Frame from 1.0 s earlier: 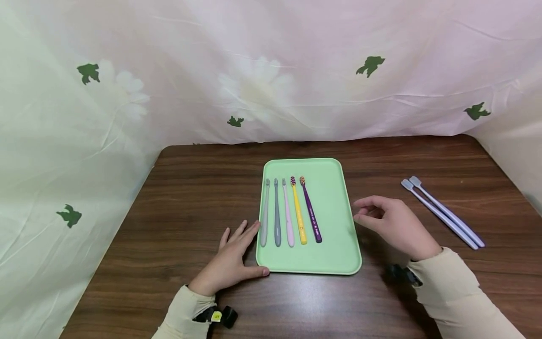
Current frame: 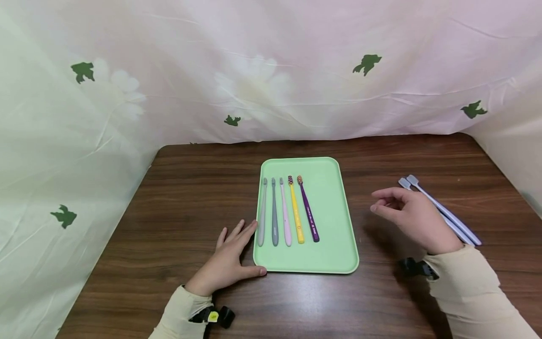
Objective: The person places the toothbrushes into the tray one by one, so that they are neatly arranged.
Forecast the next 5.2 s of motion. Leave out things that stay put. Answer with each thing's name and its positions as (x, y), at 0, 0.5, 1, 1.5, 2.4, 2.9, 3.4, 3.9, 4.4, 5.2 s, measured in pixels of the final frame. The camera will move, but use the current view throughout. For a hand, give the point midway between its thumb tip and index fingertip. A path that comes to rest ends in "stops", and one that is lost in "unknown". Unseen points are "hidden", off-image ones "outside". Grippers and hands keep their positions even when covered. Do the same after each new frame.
light blue toothbrush: (439, 214) (439, 214) (439, 214) (439, 214) (436, 212) (434, 212) (427, 211) (426, 211) (425, 212) (419, 213)
right hand: (378, 203) (389, 199) (405, 194) (415, 194) (416, 195) (419, 194) (415, 193) (422, 192) (423, 198) (425, 209)

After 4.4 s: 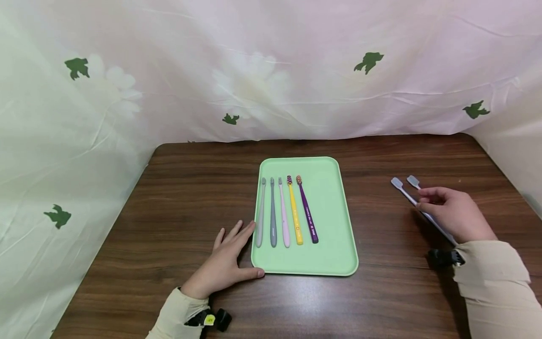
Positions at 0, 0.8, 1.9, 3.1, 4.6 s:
light blue toothbrush: (426, 214) (420, 215) (406, 212) (363, 208) (324, 205)
right hand: (424, 199) (425, 211) (411, 208) (366, 203) (328, 201)

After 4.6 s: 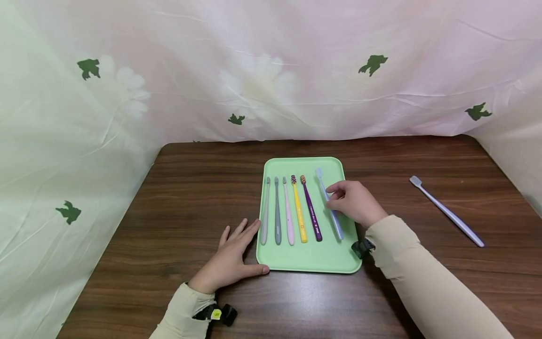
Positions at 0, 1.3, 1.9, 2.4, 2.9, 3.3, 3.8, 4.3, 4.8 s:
right hand: (332, 200) (325, 204) (331, 199) (352, 200) (370, 201) (395, 197) (424, 195) (464, 201) (463, 209)

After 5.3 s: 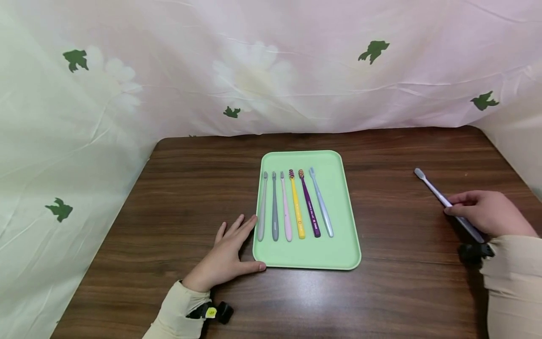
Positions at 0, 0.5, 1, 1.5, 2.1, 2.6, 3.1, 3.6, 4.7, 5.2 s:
lavender-blue toothbrush: (449, 205) (436, 198) (414, 196) (392, 197) (362, 201) (343, 196) (335, 199) stops
right hand: (461, 207) (445, 200) (421, 199) (399, 199) (368, 202) (348, 197) (338, 200) (337, 202) (338, 201) (342, 199)

